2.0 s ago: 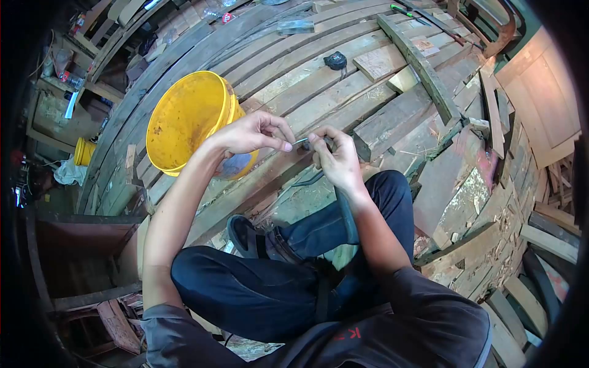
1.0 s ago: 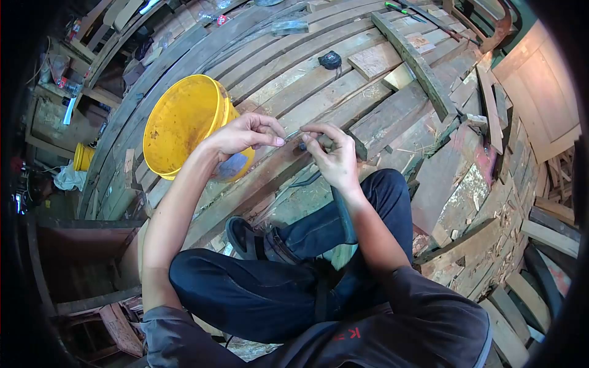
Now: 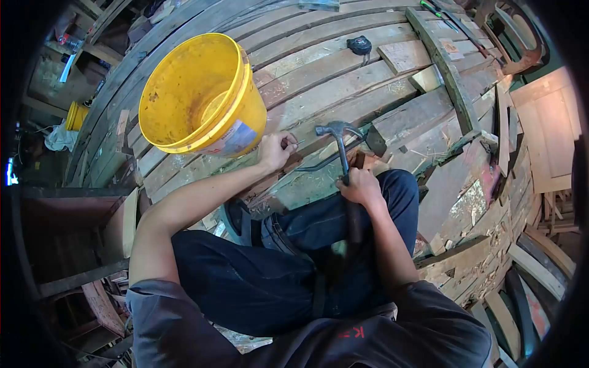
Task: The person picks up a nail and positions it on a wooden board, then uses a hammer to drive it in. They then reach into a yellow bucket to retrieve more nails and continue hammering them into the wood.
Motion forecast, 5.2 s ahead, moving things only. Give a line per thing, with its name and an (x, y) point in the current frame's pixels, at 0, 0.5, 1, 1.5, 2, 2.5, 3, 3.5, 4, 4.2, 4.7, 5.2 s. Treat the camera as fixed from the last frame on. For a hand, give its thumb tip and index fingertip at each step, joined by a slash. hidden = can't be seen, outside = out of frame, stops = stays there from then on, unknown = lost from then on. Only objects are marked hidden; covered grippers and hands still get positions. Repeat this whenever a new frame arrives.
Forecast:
claw hammer with black handle: (345, 169) (346, 172) (347, 172) (346, 172) (351, 170) (351, 158) (350, 155) (341, 163) (335, 163) (331, 164) (330, 168) (332, 163)
right hand: (338, 182)/(352, 178) (340, 189)/(355, 185) (340, 188)/(353, 186) (340, 187)/(353, 184) (342, 179)/(351, 179) (345, 170)/(346, 167) (348, 174)/(350, 161) (339, 172)/(344, 168) (334, 176)/(342, 174) stops

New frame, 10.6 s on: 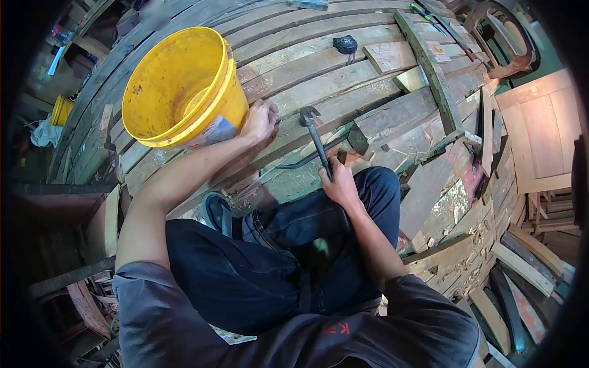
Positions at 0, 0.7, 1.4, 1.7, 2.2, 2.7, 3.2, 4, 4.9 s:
small steel nail: (279, 121) hidden hidden hidden (278, 124) (279, 129) (281, 134) hidden hidden
left hand: (275, 117)/(274, 110) (274, 118)/(275, 117) (284, 97)/(281, 89) (284, 136)/(278, 130) (273, 140)/(273, 132) (271, 140)/(272, 136) (272, 138)/(273, 132) (270, 139)/(270, 131) (270, 142)/(267, 132)

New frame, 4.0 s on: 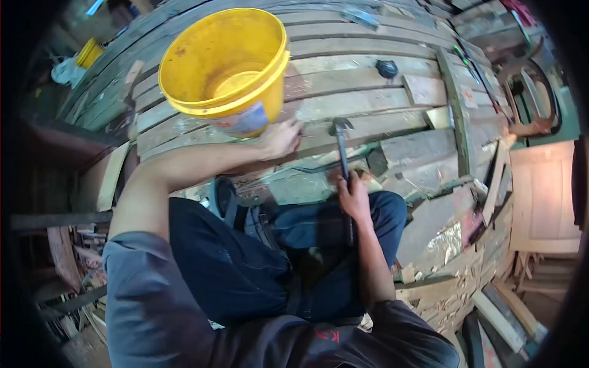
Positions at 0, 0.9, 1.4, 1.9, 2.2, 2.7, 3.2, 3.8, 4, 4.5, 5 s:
small steel nail: hidden hidden hidden hidden hidden (316, 122) (314, 134) (316, 130) (316, 128) (317, 124) (319, 123)
left hand: (298, 139)/(300, 131) (297, 141)/(297, 131) (298, 139)/(298, 131) (298, 142)/(298, 134) (297, 142)/(298, 138) (307, 136)/(308, 133) (305, 135)/(305, 133) (306, 135)/(306, 134) (307, 135)/(306, 133) (315, 128)/(314, 123) (314, 122)/(316, 119)
right hand: (341, 178)/(344, 175) (341, 177)/(346, 180) (341, 178)/(346, 180) (338, 180)/(345, 178) (341, 176)/(341, 179) (344, 175)/(342, 175) (338, 176)/(339, 177) (342, 177)/(343, 177) (345, 175)/(342, 186) stops

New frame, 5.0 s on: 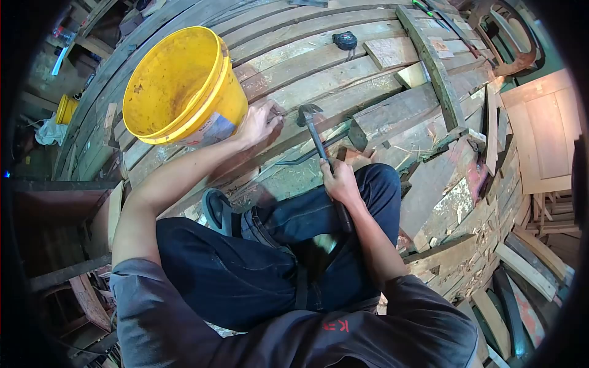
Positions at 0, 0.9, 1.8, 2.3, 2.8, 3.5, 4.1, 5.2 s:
small steel nail: (283, 114) (290, 113) (288, 116) (288, 117) (287, 113) (291, 103) (281, 116) (283, 116)
left hand: (278, 116)/(279, 111) (284, 119)/(283, 119) (284, 121)/(282, 121) (282, 121)/(283, 120) (283, 115)/(282, 117) (286, 97)/(288, 104) (279, 117)/(278, 119) (279, 109)/(280, 115)

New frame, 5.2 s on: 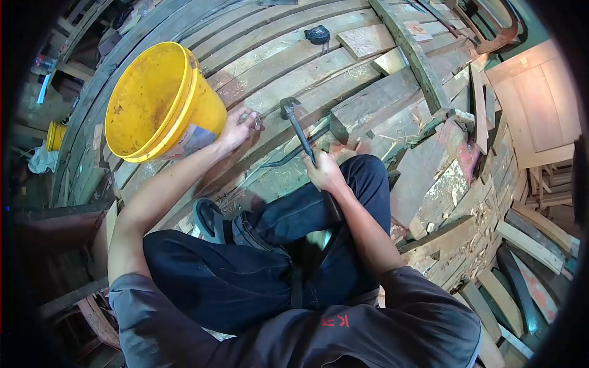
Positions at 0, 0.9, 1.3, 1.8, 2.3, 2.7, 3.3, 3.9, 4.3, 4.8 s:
claw hammer with black handle: (307, 147) (306, 146) (307, 146) (307, 147) (307, 148) (290, 154) (285, 156) (287, 156) (288, 155) (287, 151)
left hand: (256, 112)/(258, 118) (255, 111)/(257, 116) (257, 112)/(261, 116) (258, 130)/(256, 128) (251, 137)/(250, 135) stops
right hand: (302, 154)/(312, 159) (302, 154)/(311, 161) (302, 155)/(311, 160) (303, 155)/(310, 157) (304, 154)/(310, 156) (289, 161)/(299, 166) (285, 165)/(296, 168) stops

